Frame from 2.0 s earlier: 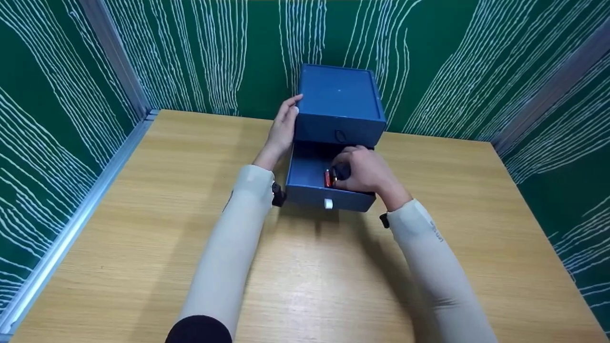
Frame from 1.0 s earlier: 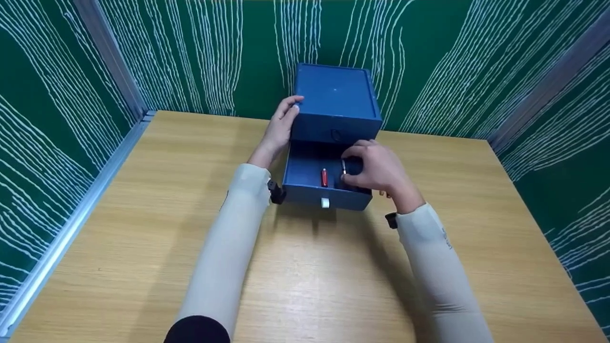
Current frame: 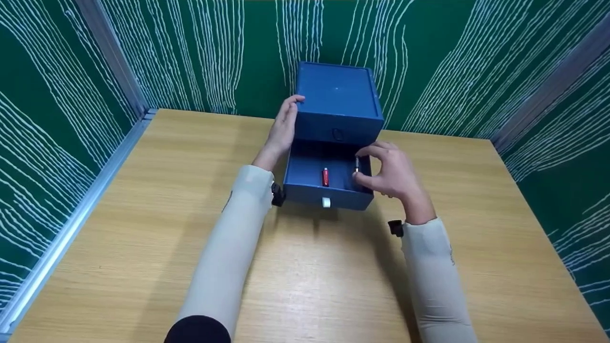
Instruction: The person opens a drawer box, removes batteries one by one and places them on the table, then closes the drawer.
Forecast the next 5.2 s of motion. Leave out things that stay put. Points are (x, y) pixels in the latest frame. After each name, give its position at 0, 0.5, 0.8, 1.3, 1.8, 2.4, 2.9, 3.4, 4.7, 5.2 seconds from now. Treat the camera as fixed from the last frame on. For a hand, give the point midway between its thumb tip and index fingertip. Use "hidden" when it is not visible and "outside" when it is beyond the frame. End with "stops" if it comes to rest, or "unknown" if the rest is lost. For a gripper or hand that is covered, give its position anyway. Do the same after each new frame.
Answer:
black and gold battery: (357, 165) (362, 165) (364, 164) (366, 165) (368, 166) (374, 164) (377, 164) (377, 165) (378, 171) (378, 174)
right hand: (367, 163) (371, 164) (374, 164) (376, 164) (377, 165) (383, 163) (387, 164) (387, 165) (388, 172) (388, 174)

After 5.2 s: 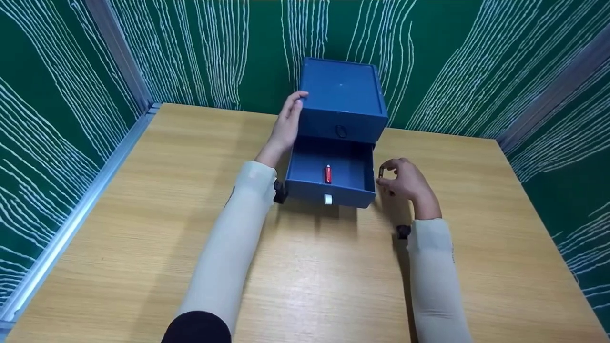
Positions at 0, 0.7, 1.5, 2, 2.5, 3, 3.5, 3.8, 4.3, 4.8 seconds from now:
right hand: (391, 172) (391, 177) (393, 181) (392, 182) (391, 184) (391, 182) (394, 172) (396, 166) (388, 156) (367, 160)

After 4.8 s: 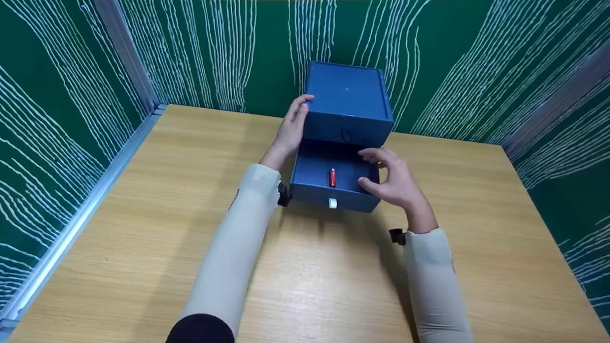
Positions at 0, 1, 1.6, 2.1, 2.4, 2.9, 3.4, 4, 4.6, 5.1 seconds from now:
red battery: (333, 177) (333, 177) (332, 178) (331, 178) (332, 174) (334, 170) (340, 167) (351, 162) (362, 161) (371, 160)
right hand: (371, 165) (343, 172) (343, 176) (345, 175) (343, 173) (345, 170) (352, 167) (361, 163) (373, 162) (382, 161)

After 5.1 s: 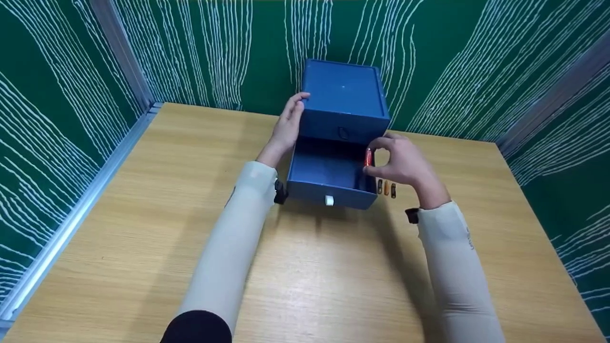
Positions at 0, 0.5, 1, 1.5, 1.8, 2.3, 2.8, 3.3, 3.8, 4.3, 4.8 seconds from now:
red battery: (368, 157) (375, 159) (379, 160) (382, 161) (381, 165) (379, 171) (378, 172) (379, 173) (379, 174) (378, 175) (379, 180)
right hand: (379, 158) (385, 160) (389, 161) (392, 162) (391, 166) (389, 172) (389, 174) (389, 174) (389, 174) (389, 177) (388, 181)

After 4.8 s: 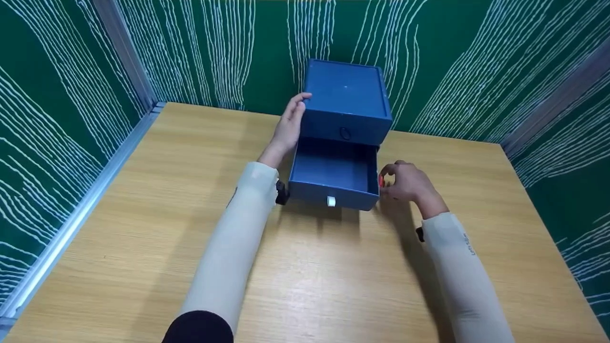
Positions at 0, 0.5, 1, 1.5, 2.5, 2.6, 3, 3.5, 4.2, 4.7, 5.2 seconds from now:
right hand: (391, 182) (391, 185) (389, 185) (388, 185) (386, 185) (387, 185) (390, 180) (396, 177) (399, 171) (401, 165) (401, 162)

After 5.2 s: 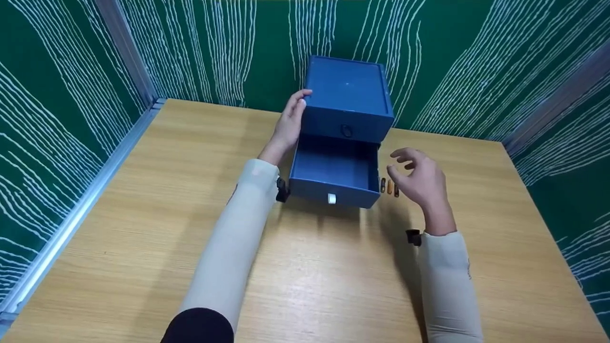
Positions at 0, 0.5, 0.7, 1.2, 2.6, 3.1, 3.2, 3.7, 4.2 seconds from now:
right hand: (403, 159) (397, 160) (394, 163) (378, 172) (343, 206) (341, 206) (343, 206) (344, 204) (344, 201)

